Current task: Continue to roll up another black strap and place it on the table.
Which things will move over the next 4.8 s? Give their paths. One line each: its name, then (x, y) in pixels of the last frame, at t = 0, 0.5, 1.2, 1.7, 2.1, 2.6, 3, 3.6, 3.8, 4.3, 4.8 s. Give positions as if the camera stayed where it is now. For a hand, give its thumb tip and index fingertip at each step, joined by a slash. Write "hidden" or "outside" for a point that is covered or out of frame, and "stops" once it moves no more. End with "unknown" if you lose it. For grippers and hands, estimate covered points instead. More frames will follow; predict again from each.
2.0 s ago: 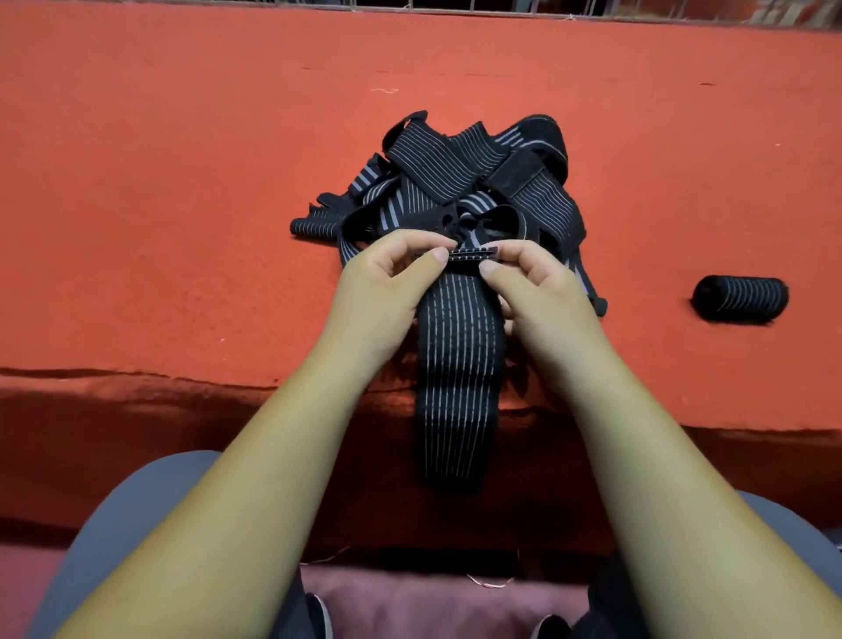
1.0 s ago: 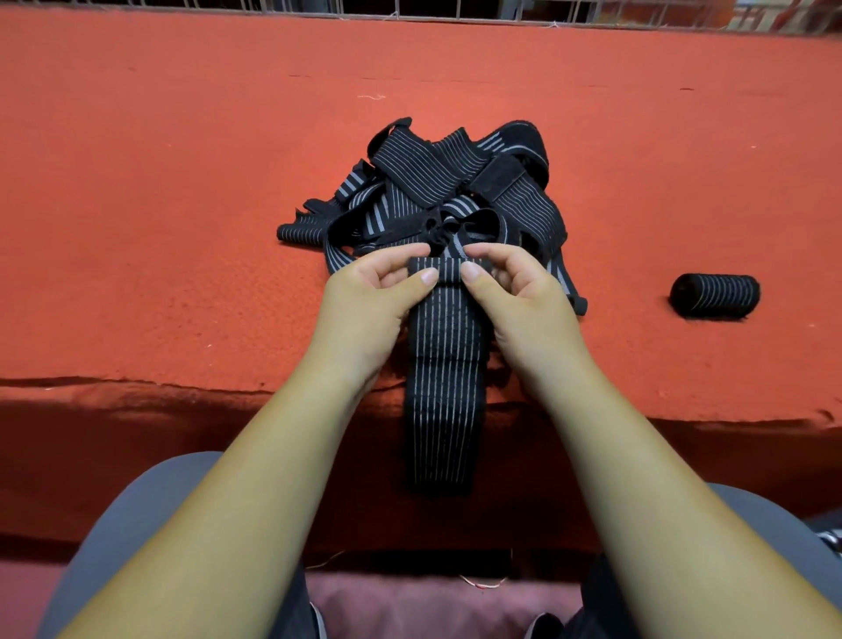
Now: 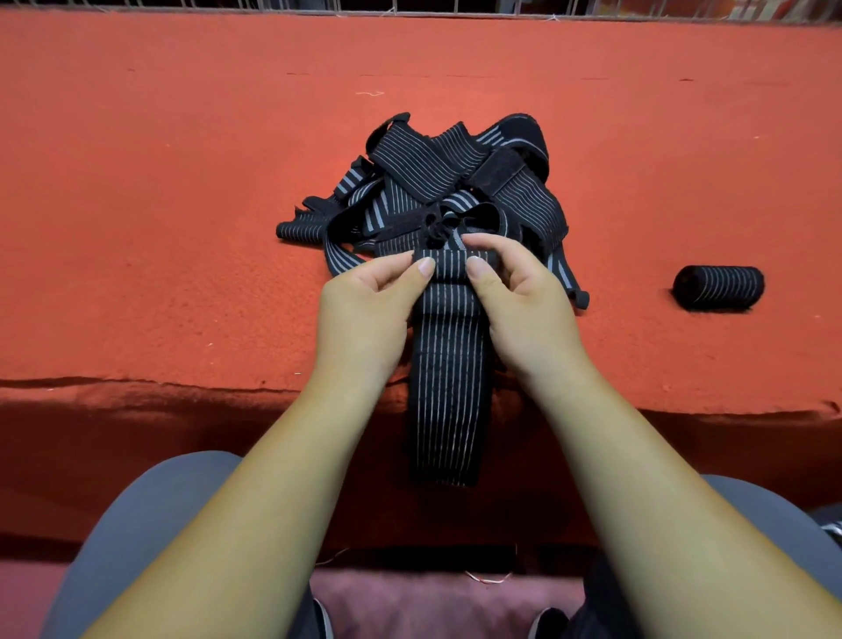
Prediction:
black pinstriped strap: (450, 356) (451, 350) (452, 350) (454, 354) (453, 351) (454, 346) (454, 341) (452, 334) (457, 327) (452, 315) (471, 299)
left hand: (426, 268)/(429, 254) (429, 268)/(425, 241) (429, 283)/(429, 251) (439, 261)/(444, 274) (441, 277)/(446, 265) (431, 295)/(435, 257) (425, 253)/(440, 274) (432, 304)/(429, 263) (440, 285)/(437, 266) (436, 296)/(427, 259) (451, 284)/(451, 269)
right hand: (472, 263)/(462, 241) (486, 249)/(455, 263) (483, 256)/(468, 239) (481, 265)/(463, 259) (482, 269)/(466, 252) (478, 254)/(470, 252) (471, 271)/(462, 251) (475, 256)/(463, 249) (480, 257)/(471, 254) (479, 254)/(463, 252) (493, 261)/(480, 257)

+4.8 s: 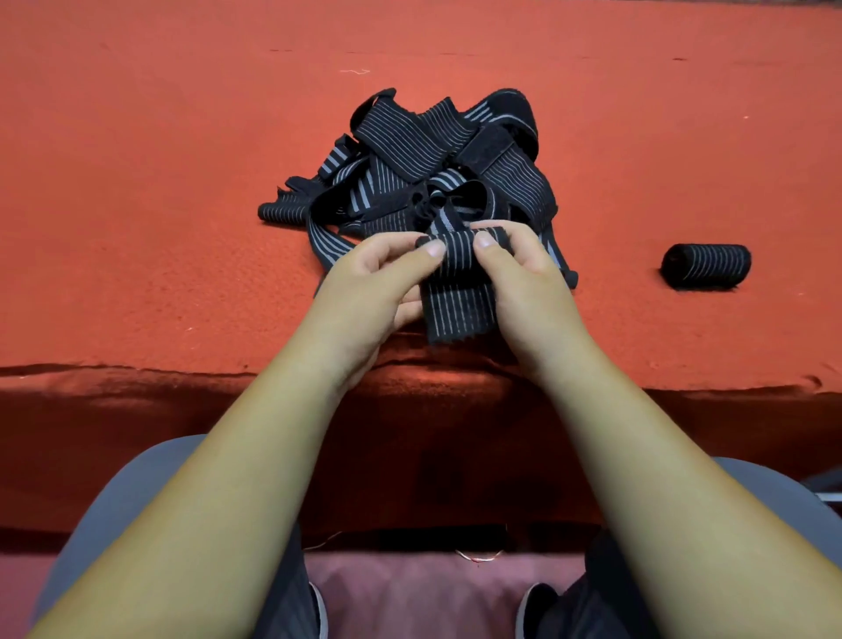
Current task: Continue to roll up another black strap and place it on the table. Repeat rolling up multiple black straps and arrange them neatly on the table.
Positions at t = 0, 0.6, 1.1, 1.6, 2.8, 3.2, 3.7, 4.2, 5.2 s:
black pinstriped strap: (459, 278) (544, 274) (657, 281) (710, 292) (727, 296) stops
black pinstriped strap: hidden (383, 254) (383, 254) (383, 254) hidden (391, 254) (360, 210) (345, 229) (320, 260)
left hand: (438, 262)/(438, 247) (538, 299)/(537, 243) (661, 303)/(643, 264) (697, 312)/(699, 276) (481, 251)/(497, 240) (410, 272)/(372, 238) (363, 228)/(382, 222) (347, 245)/(367, 249) (290, 246)/(287, 224)
right hand: (481, 239)/(468, 235) (580, 252)/(568, 249) (703, 244)/(690, 265) (761, 276)/(744, 287) (585, 238)/(569, 222) (483, 216)/(464, 197) (391, 272)/(399, 180) (376, 308)/(404, 200) (362, 289)/(401, 311)

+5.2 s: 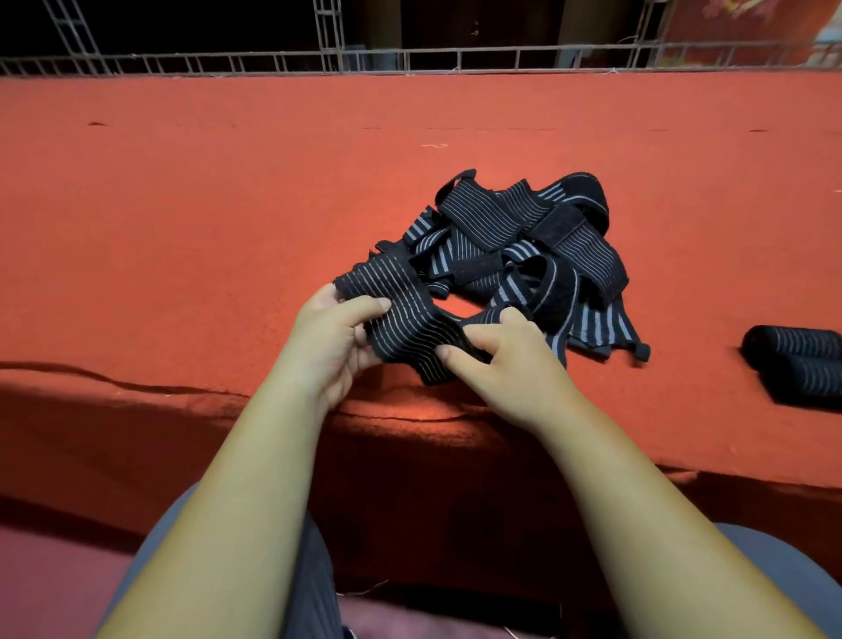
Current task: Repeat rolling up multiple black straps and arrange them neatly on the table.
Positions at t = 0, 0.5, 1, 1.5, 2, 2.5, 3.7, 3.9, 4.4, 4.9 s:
black pinstriped strap: (410, 320) (434, 373) (513, 394) (574, 394) (614, 413) (628, 393) (598, 414) (596, 416) (606, 400) (614, 399)
black pinstriped strap with velcro patch: (581, 249) (581, 249) (581, 249) (581, 249) (589, 251) (628, 261) (533, 315) (533, 314) (581, 285) (600, 283)
left hand: (387, 307)/(385, 287) (387, 281)/(396, 280) (486, 301)/(496, 305) (577, 273)/(586, 286) (593, 309)/(600, 297) (615, 261)/(627, 234) (521, 292)/(524, 282) (520, 287)/(514, 278) (558, 290)/(553, 284) (576, 293)/(582, 288)
right hand: (445, 348)/(476, 369) (460, 389)/(493, 421) (534, 317)/(531, 356) (640, 295)/(621, 302) (692, 326)/(679, 324) (675, 287)/(654, 290) (582, 327)/(571, 330) (577, 326)/(567, 328) (600, 302)/(582, 293) (609, 294)/(596, 301)

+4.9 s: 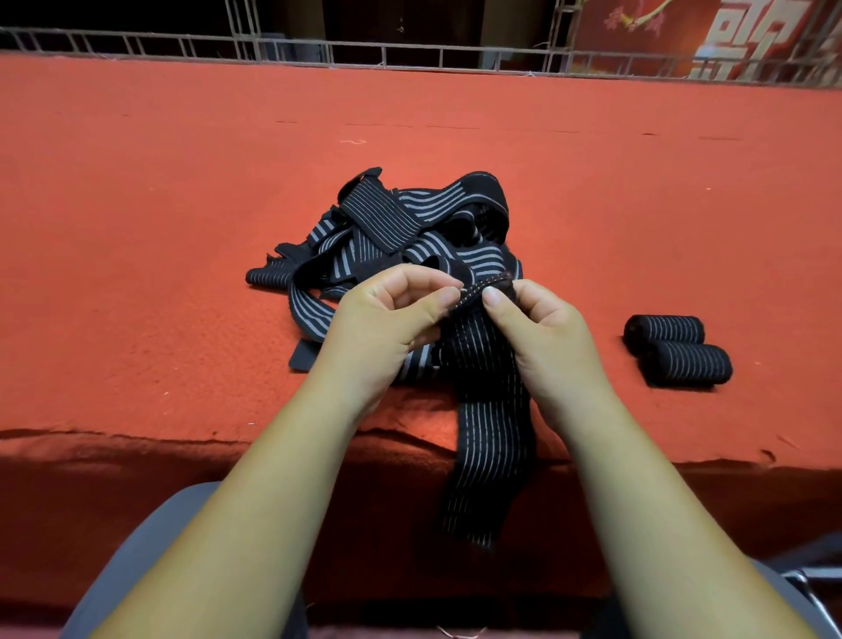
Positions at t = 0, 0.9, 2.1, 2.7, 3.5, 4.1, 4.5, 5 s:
black pinstriped strap: (491, 402) (516, 431) (399, 453) (420, 453) (427, 455) (428, 459) (429, 453) (439, 438)
left hand: (453, 296)/(457, 291) (499, 326)/(524, 314) (365, 315)/(390, 316) (419, 347)/(428, 344) (424, 372)/(426, 347) (432, 376)/(435, 342) (426, 365)/(426, 353) (420, 366)/(429, 342)
right hand: (488, 295)/(477, 303) (552, 313)/(550, 331) (390, 416)/(380, 434) (450, 369)/(444, 355) (456, 373)/(439, 351) (456, 355)/(449, 354) (466, 344)/(452, 375) (466, 346)/(447, 346)

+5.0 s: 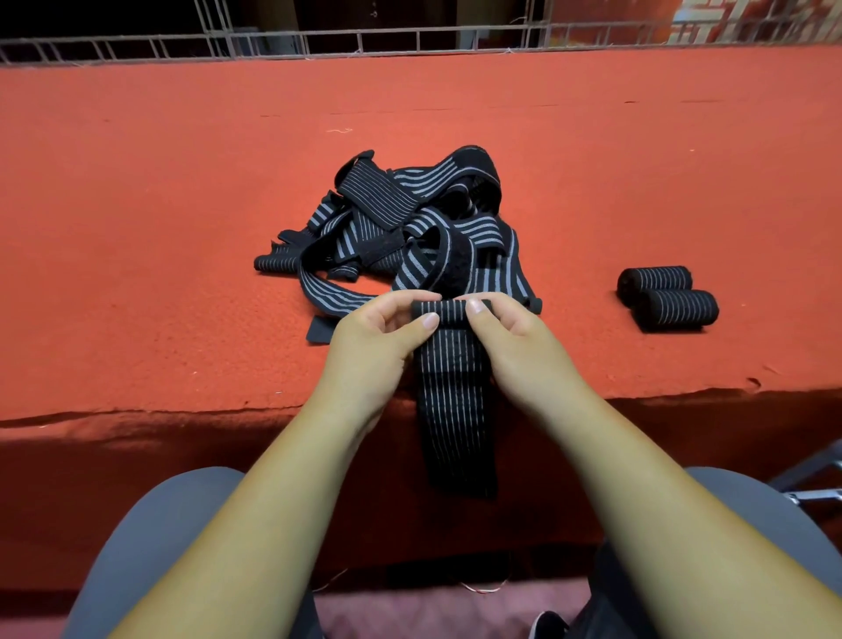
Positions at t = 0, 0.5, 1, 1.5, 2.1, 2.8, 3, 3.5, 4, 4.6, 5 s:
black pinstriped strap: (454, 389) (457, 394) (458, 386) (464, 383) (462, 370) (456, 377) (458, 375) (459, 367) (467, 357) (481, 360) (463, 357)
left hand: (431, 325)/(437, 302) (427, 326)/(445, 293) (434, 328)/(442, 297) (439, 303)/(456, 313) (436, 325)/(441, 290) (427, 321)/(433, 294) (431, 320)/(431, 291) (431, 313)/(432, 291) (444, 308)/(457, 319) (479, 365)/(488, 323) (452, 361)/(466, 300)
right hand: (471, 302)/(454, 305) (487, 294)/(458, 304) (488, 292)/(463, 297) (480, 299)/(462, 299) (495, 283)/(470, 290) (463, 297)/(455, 291) (466, 300)/(460, 298) (466, 294)/(458, 292) (478, 299)/(479, 286) (492, 301)/(496, 275) (484, 308)/(481, 283)

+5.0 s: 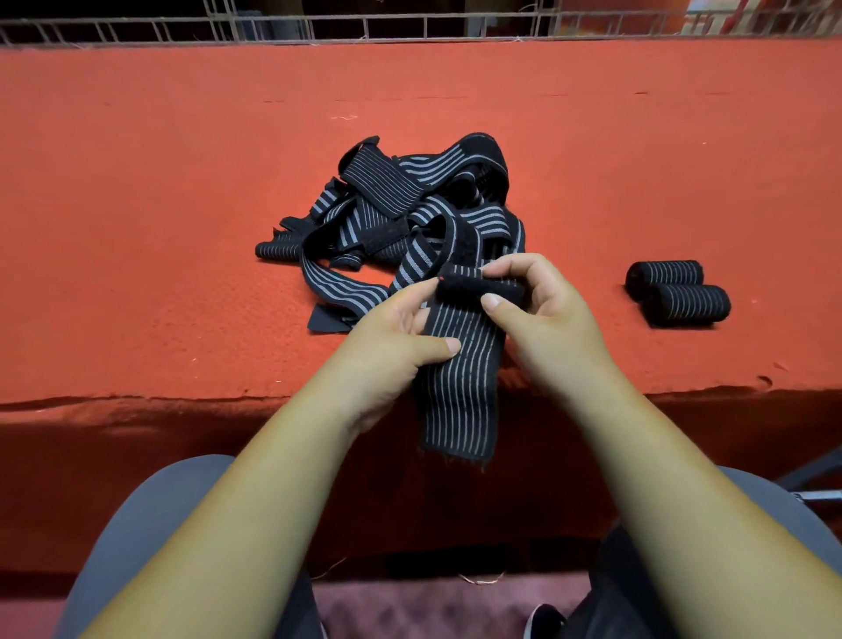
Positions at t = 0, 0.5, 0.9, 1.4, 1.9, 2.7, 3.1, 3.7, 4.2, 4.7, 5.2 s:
black pinstriped strap: (467, 349) (445, 357) (450, 344) (459, 336) (460, 324) (519, 292) (613, 249) (667, 224) (670, 246) stops
left hand: (456, 353)/(472, 290) (434, 305)/(448, 297) (436, 320)/(454, 296) (436, 312)/(440, 287) (443, 319)/(441, 288) (496, 309)/(495, 291) (582, 277)/(581, 257) (635, 238)/(630, 223) (633, 256)/(640, 261) (582, 271)/(594, 265) (418, 247)/(448, 239)
right hand: (490, 299)/(488, 273) (472, 317)/(453, 271) (458, 302)/(471, 267) (480, 278)/(467, 285) (478, 285)/(463, 279) (533, 306)/(514, 270) (616, 269)/(611, 222) (710, 283)/(699, 246) (690, 282)/(682, 256) (655, 264)/(634, 238) (533, 242)/(512, 226)

